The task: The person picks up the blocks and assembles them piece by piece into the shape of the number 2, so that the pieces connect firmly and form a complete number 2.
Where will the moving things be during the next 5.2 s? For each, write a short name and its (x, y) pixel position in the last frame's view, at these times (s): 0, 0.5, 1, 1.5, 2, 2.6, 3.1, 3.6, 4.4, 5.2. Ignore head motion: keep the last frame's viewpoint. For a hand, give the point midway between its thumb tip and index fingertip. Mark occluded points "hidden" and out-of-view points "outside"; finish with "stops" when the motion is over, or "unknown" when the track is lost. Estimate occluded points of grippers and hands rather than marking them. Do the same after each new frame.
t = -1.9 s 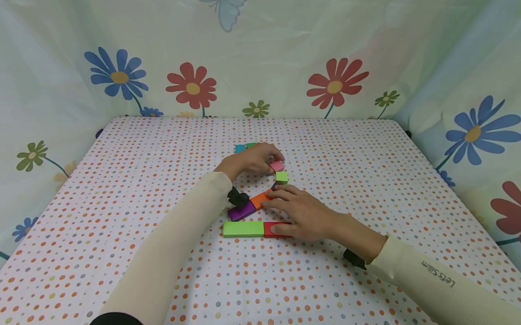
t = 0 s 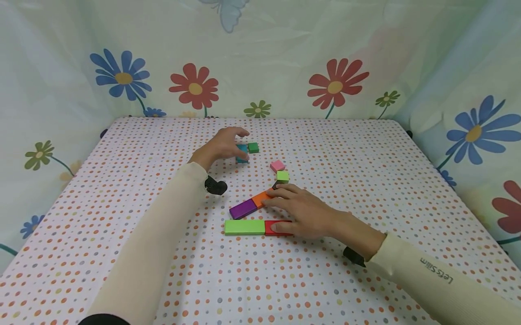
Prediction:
teal rectangular block: (243, 153) (243, 153) (243, 153) (242, 153) (241, 153) (242, 151) (252, 155) (257, 159) stops
left hand: (261, 146) (257, 150) (255, 153) (253, 155) (250, 156) (251, 157) (261, 160) (267, 161) (270, 162) (271, 162)

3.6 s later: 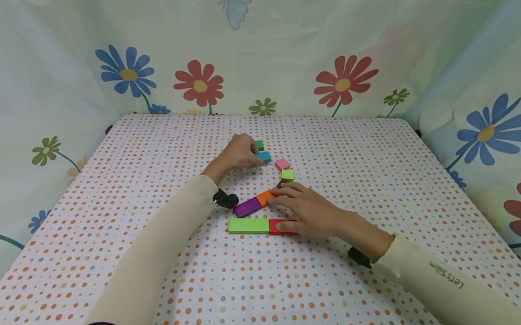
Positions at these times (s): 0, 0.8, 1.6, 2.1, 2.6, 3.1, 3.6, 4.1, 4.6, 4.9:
left hand: (272, 159) (274, 161) (276, 160) (276, 158) (277, 158) (277, 157) (275, 152) (271, 144) stops

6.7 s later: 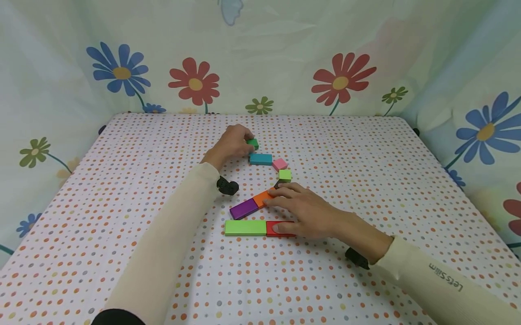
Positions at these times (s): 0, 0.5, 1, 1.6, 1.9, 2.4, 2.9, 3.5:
small dark green block: (252, 144) (248, 144) (245, 146) (243, 149) (241, 152) (242, 157) (243, 158) hidden
left hand: (266, 144) (260, 143) (257, 147) (256, 151) (254, 153) (255, 157) (256, 160) unknown

